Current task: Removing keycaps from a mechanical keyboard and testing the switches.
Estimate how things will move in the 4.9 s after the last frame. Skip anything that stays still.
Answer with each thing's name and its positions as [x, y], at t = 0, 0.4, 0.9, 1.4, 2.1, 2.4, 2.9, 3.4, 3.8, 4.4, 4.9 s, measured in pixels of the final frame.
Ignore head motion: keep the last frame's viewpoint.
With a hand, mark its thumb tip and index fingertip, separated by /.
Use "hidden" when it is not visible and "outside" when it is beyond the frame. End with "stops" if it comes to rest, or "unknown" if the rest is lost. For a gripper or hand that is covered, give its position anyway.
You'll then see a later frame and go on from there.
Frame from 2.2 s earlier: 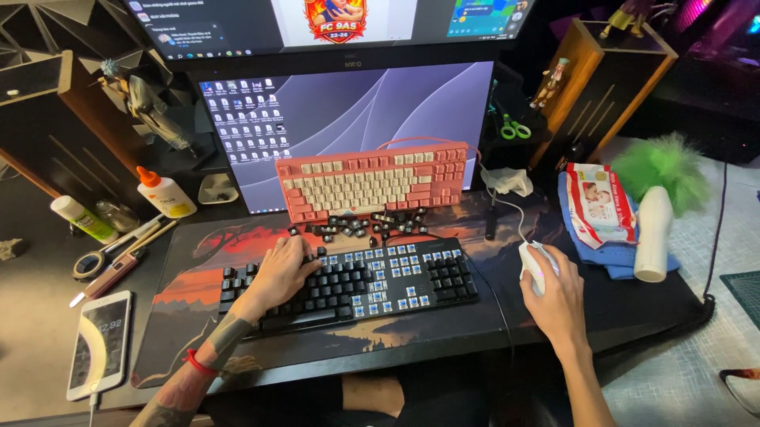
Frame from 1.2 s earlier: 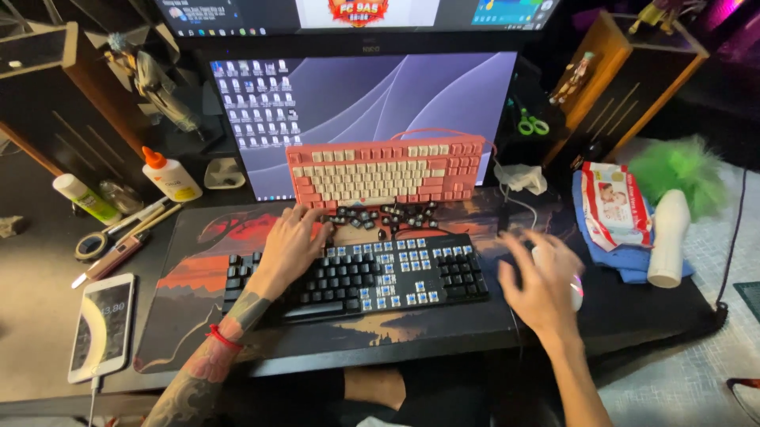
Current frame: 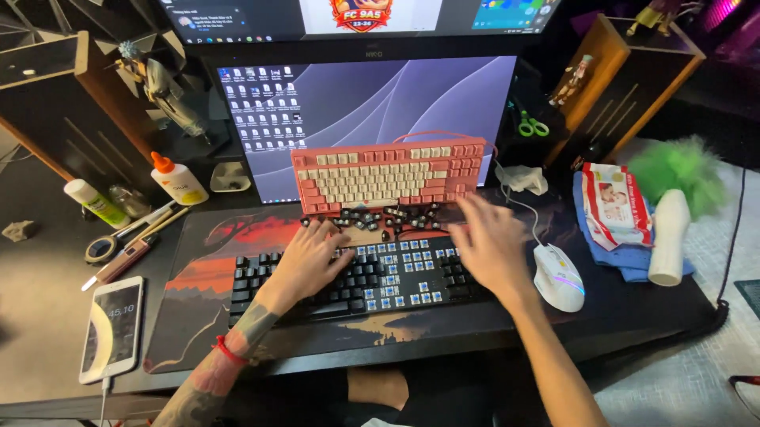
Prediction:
white computer mouse: [558, 279] [553, 268] [553, 265] [551, 265] [553, 266] [553, 268] [553, 268] [541, 274] [539, 274] [540, 268] [549, 276]
left hand: [351, 254]/[344, 244] [358, 265]/[354, 258] [358, 275]/[348, 258] [360, 265]/[347, 262] [361, 264]/[345, 261] [350, 241]/[346, 229] [366, 260]/[362, 250] [369, 271]/[363, 255] [373, 272]/[362, 257] [373, 269]/[364, 254] [329, 229]/[332, 209]
right hand: [453, 228]/[456, 199] [541, 276]/[549, 241] [540, 271]/[544, 243] [538, 271]/[540, 245] [540, 272]/[542, 248] [542, 273]/[542, 250] [541, 274]/[541, 251] [532, 285]/[528, 258] [532, 285]/[528, 259] [521, 269]/[530, 241] [446, 240]/[438, 240]

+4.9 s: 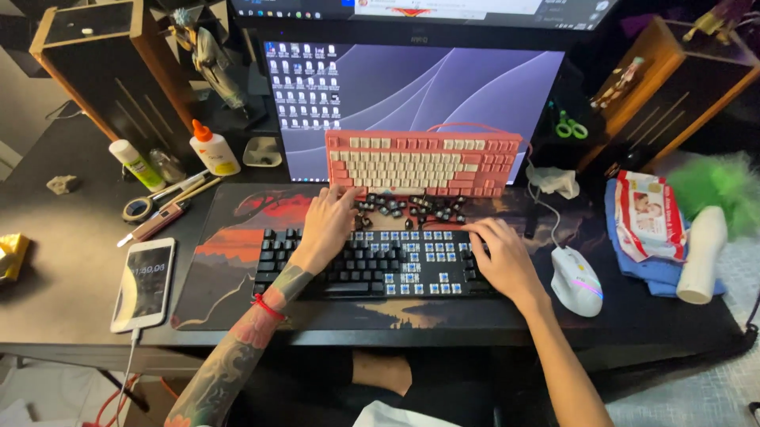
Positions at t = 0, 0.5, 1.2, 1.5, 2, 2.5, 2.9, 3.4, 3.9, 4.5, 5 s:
left hand: [356, 212]/[360, 192] [365, 262]/[364, 253] [360, 267]/[363, 253] [360, 266]/[363, 253] [360, 268]/[363, 253] [359, 267]/[364, 252] [359, 266]/[363, 253] [358, 268]/[362, 253] [359, 267]/[363, 252] [358, 267]/[361, 253] [351, 266]/[355, 262]
right hand: [472, 233]/[463, 232] [405, 238]/[408, 241] [392, 258]/[398, 242] [385, 235]/[388, 228] [387, 255]/[389, 248] [394, 264]/[401, 251] [392, 271]/[405, 253] [392, 265]/[404, 253] [391, 253]/[398, 245] [376, 231]/[375, 229] [328, 227]/[340, 231]

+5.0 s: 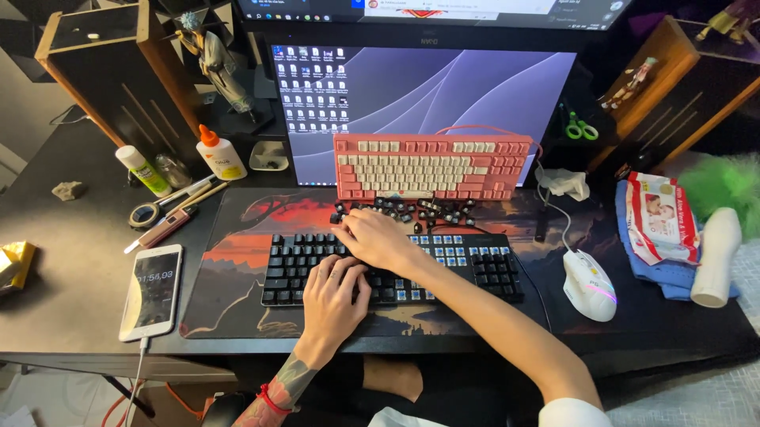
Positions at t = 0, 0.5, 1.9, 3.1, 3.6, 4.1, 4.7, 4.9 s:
left hand: [360, 274]/[364, 269] [354, 277]/[358, 278] [295, 255]/[307, 238] [292, 256]/[306, 238] [285, 257]/[297, 235] [284, 258]/[299, 236] [281, 258]/[295, 230] [275, 253]/[285, 228]
right hand: [335, 234]/[348, 237] [325, 224]/[341, 228] [313, 225]/[329, 230] [316, 222]/[329, 227] [302, 226]/[321, 230] [299, 228]/[324, 236] [317, 211]/[330, 216] [294, 227]/[310, 233]

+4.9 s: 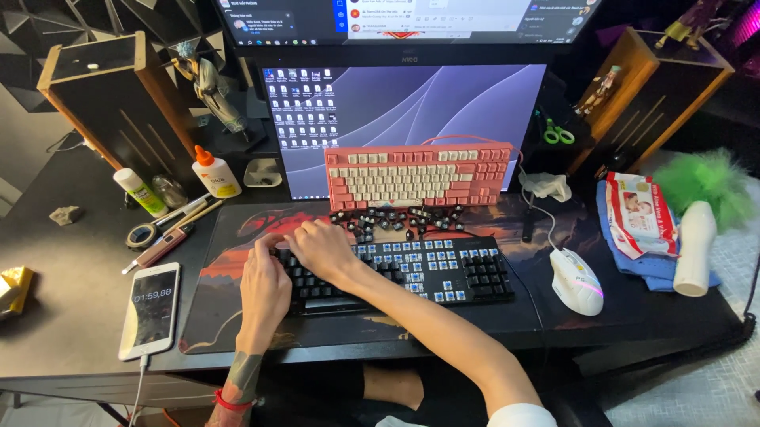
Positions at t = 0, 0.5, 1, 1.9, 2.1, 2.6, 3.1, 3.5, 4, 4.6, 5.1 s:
left hand: [270, 264]/[280, 240] [266, 264]/[277, 240] [263, 263]/[273, 241] [257, 257]/[261, 234] [268, 242]/[280, 245] [288, 229]/[279, 244] [289, 221]/[277, 236] [320, 210]/[311, 219] [273, 232]/[267, 251] [287, 242]/[278, 259] [296, 242]/[278, 260]
right hand: [288, 238]/[304, 244] [288, 239]/[308, 246] [309, 223]/[319, 219] [267, 241]/[285, 240] [298, 232]/[312, 230] [355, 220]/[362, 227] [386, 233]/[390, 236] [412, 236]/[412, 241] [416, 230]/[430, 252] [449, 229]/[449, 239] [472, 236]/[471, 248]

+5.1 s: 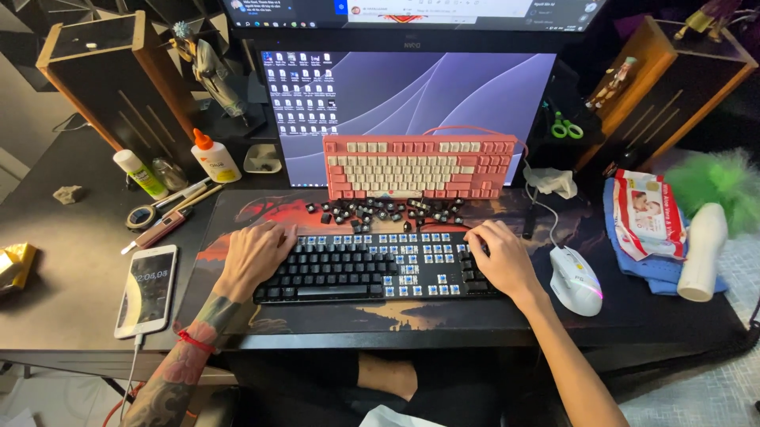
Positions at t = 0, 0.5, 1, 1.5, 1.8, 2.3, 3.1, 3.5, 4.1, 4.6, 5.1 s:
left hand: [292, 230]/[274, 248] [289, 206]/[272, 225] [317, 201]/[314, 198] [371, 211]/[363, 184] [367, 212]/[369, 181] [376, 207]/[366, 183] [377, 212]/[365, 188] [378, 210]/[365, 184] [377, 202]/[366, 172] [379, 203]/[366, 171] [385, 202]/[368, 172]
right hand: [470, 231]/[470, 244] [467, 233]/[469, 245] [434, 223]/[428, 217] [375, 199]/[371, 183] [389, 211]/[390, 202] [400, 210]/[400, 193] [423, 202]/[431, 182] [404, 206]/[405, 187] [392, 207]/[394, 194] [385, 203]/[393, 172] [393, 206]/[401, 186]

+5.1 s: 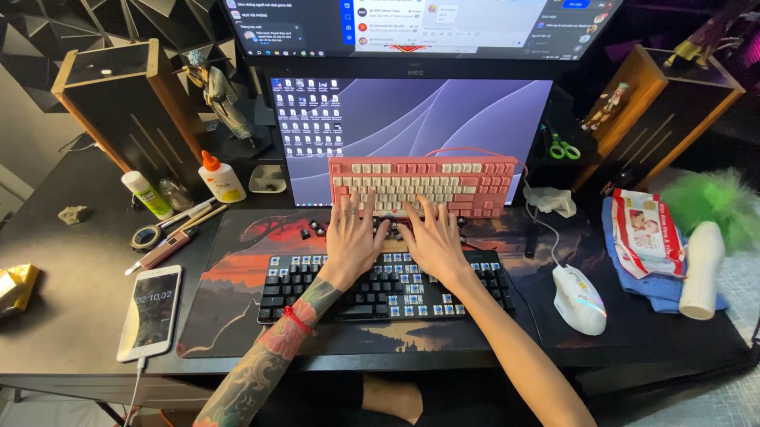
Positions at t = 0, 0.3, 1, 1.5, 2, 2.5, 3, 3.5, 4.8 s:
left hand: [390, 221]/[373, 192] [392, 221]/[379, 190] [387, 225]/[374, 196] [389, 222]/[380, 192] [389, 224]/[378, 194] [376, 275]/[369, 254] [370, 295]/[368, 264] stops
right hand: [398, 225]/[406, 205] [401, 231]/[408, 211] [430, 215]/[445, 202] [406, 228]/[409, 214] [412, 228]/[416, 215] [435, 225]/[442, 208] [468, 255]/[478, 265] [486, 256]/[486, 269] [437, 236]/[437, 221]

